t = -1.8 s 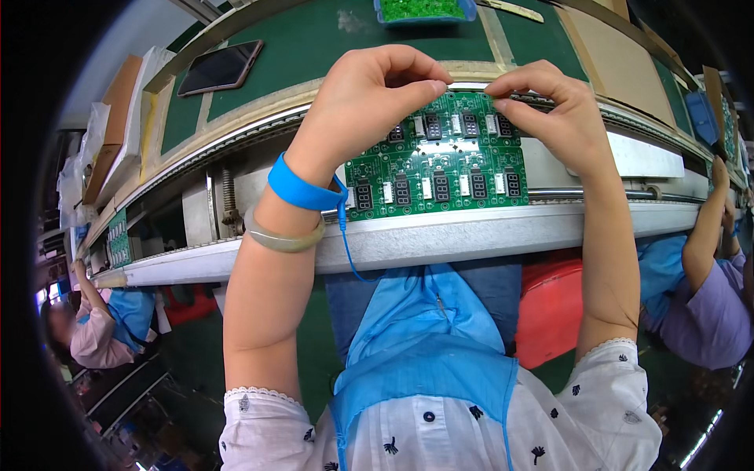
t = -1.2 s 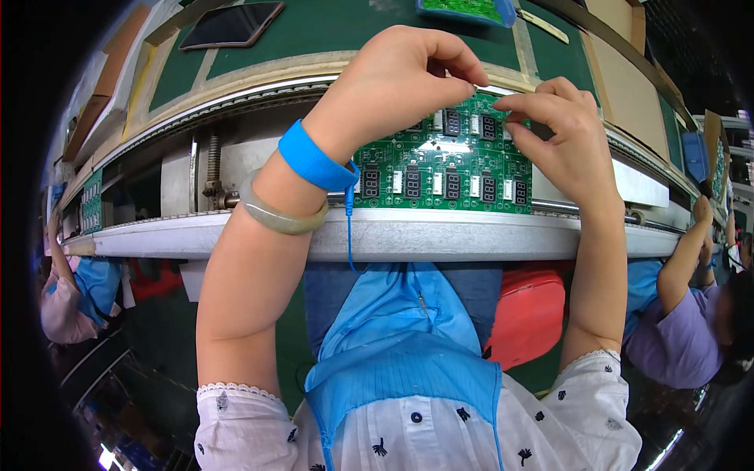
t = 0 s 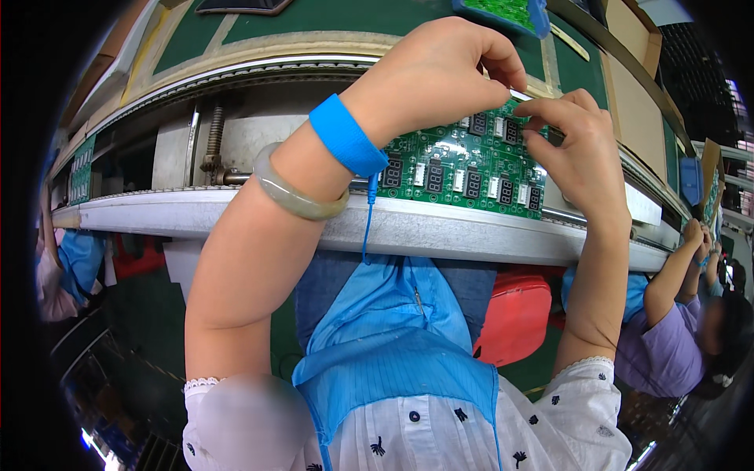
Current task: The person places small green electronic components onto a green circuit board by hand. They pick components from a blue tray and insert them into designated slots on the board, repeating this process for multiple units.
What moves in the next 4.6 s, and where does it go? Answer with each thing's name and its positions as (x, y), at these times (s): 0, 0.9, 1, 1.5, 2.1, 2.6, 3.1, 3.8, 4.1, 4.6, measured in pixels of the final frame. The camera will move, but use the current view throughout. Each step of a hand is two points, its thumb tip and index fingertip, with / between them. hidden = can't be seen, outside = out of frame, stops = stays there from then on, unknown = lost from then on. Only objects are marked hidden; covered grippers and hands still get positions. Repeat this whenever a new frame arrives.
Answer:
small green LED component: (511, 91) (502, 96) (499, 100) hidden hidden hidden hidden hidden hidden hidden
left hand: (500, 94)/(511, 86) (496, 101)/(501, 88) (491, 104)/(496, 91) (477, 112)/(499, 102) (471, 114)/(503, 97) (477, 115)/(499, 96) (483, 118)/(500, 100) (505, 17)/(505, 11) outside outside
right hand: (534, 132)/(522, 112) (553, 111)/(548, 95) (555, 109)/(552, 95) (556, 109)/(552, 94) (563, 108)/(557, 96) (561, 108)/(556, 96) (565, 110)/(556, 98) (559, 34)/(551, 26) outside/(512, 0) outside

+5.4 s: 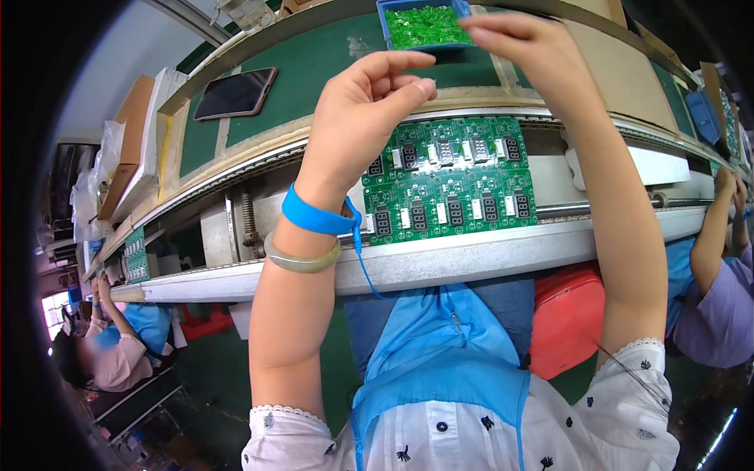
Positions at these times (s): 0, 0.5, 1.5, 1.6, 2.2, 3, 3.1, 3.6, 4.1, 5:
small green LED component: (464, 27) (550, 117) (528, 143) (527, 142) (524, 142) (530, 142) (530, 142) (529, 141) (529, 143) hidden
small green LED component: hidden (457, 100) (461, 107) (462, 107) (467, 107) (472, 103) (472, 103) (472, 103) (471, 103) (372, 105)
left hand: (431, 85)/(432, 65) (451, 105)/(454, 93) (455, 113)/(457, 102) (457, 112)/(458, 102) (460, 112)/(462, 101) (464, 109)/(469, 96) (464, 109)/(469, 96) (465, 109)/(469, 98) (462, 110)/(468, 100) (363, 116)/(370, 101)
right hand: (477, 36)/(465, 24) (552, 121)/(543, 102) (536, 144)/(535, 137) (537, 144)/(535, 137) (534, 142)/(533, 133) (535, 143)/(539, 137) (535, 143)/(539, 136) (535, 142)/(540, 135) (533, 144)/(537, 136) (411, 23)/(414, 17)

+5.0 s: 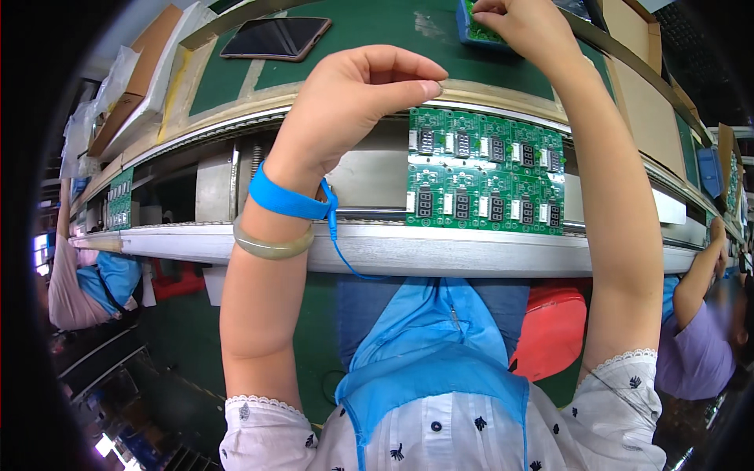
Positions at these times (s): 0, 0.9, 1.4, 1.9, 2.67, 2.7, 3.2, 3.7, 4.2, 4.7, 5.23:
small green LED component: (442, 84) (445, 110) (445, 124) (447, 123) (450, 124) (451, 125) (441, 125) (448, 123) (444, 133) (439, 142) (440, 144)
small green LED component: (472, 11) (504, 80) (503, 121) (490, 135) (483, 146) (484, 146) (483, 146) hidden hidden hidden hidden
left hand: (432, 91)/(437, 78) (435, 113)/(443, 102) (433, 127)/(443, 116) (435, 128)/(445, 114) (435, 129)/(450, 115) (436, 128)/(450, 115) (432, 129)/(447, 118) (439, 128)/(449, 119) (433, 138)/(441, 123) (425, 145)/(435, 132) (424, 147)/(439, 135)
right hand: (480, 17)/(483, 13) (511, 84)/(501, 71) (508, 127)/(500, 111) (496, 141)/(493, 126) (490, 151)/(492, 142) (491, 151)/(492, 143) (489, 149)/(494, 142) (500, 139)/(503, 131) (516, 128)/(518, 119) (516, 128)/(518, 120) unknown

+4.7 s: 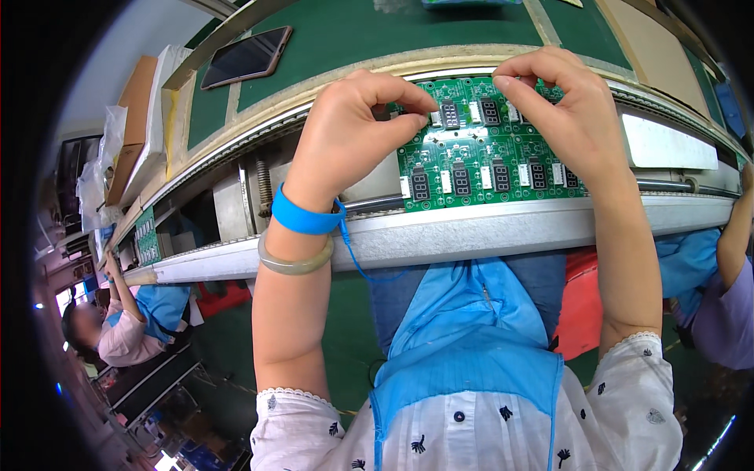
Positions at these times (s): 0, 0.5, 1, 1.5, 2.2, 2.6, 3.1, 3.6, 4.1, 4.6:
small green LED component: hidden hidden hidden hidden hidden hidden hidden hidden (546, 27) (563, 82)
small green LED component: hidden hidden hidden hidden hidden hidden hidden hidden (507, 39) (508, 76)
left hand: (414, 124)/(422, 108) (413, 127)/(427, 110) (412, 125)/(428, 106) (413, 124)/(430, 108) (415, 124)/(430, 109) (416, 121)/(431, 102) outside outside (503, 37)/(501, 33) (500, 76)/(499, 64)

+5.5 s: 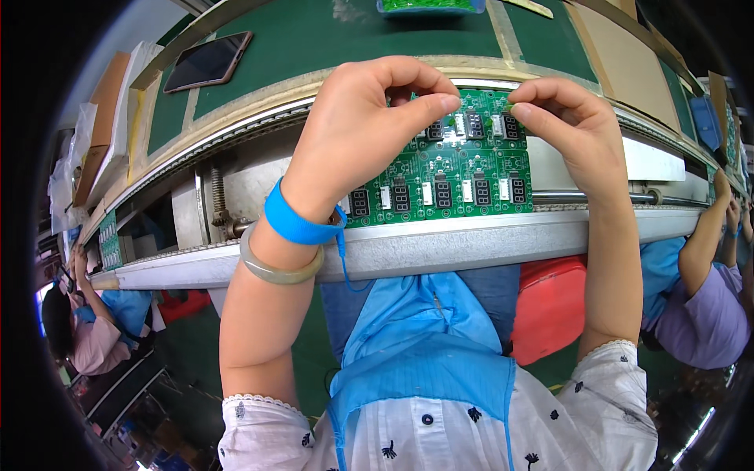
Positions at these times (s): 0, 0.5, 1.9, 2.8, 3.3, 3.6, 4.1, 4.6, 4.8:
small green LED component: (510, 107) (494, 126) stops
small green LED component: (459, 101) (460, 100) (463, 98) (462, 103) (457, 114) (455, 123) stops
left hand: (446, 108)/(442, 96) (449, 109)/(439, 96) (448, 103)/(442, 88) (451, 109)/(441, 98) (442, 115)/(437, 106) (438, 124)/(437, 112) (438, 124)/(438, 118) stops
right hand: (515, 111)/(506, 96) (512, 131)/(499, 117) (510, 131)/(510, 125) (522, 99)/(530, 96) (532, 93)/(537, 94) (532, 92)/(537, 92) (540, 92)/(540, 97) stops

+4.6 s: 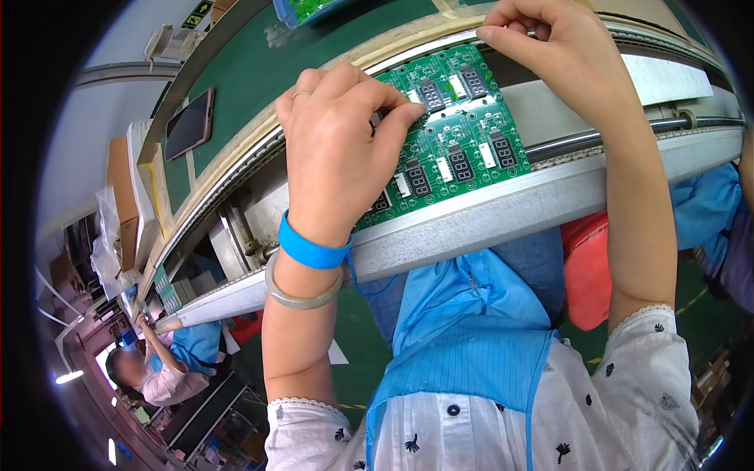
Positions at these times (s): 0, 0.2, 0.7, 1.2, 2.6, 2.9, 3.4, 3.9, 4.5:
left hand: (404, 111)/(396, 108) (405, 109)/(396, 107) (402, 109)/(398, 106) (393, 112)/(386, 104) (399, 109)/(392, 105) (399, 110)/(391, 105) outside outside (318, 64)/(330, 44)
right hand: (489, 30)/(499, 35) (492, 31)/(501, 35) (495, 33)/(501, 33) (494, 33)/(503, 31) (495, 30)/(504, 29) (497, 29)/(503, 28) outside outside (509, 20)/(490, 16)

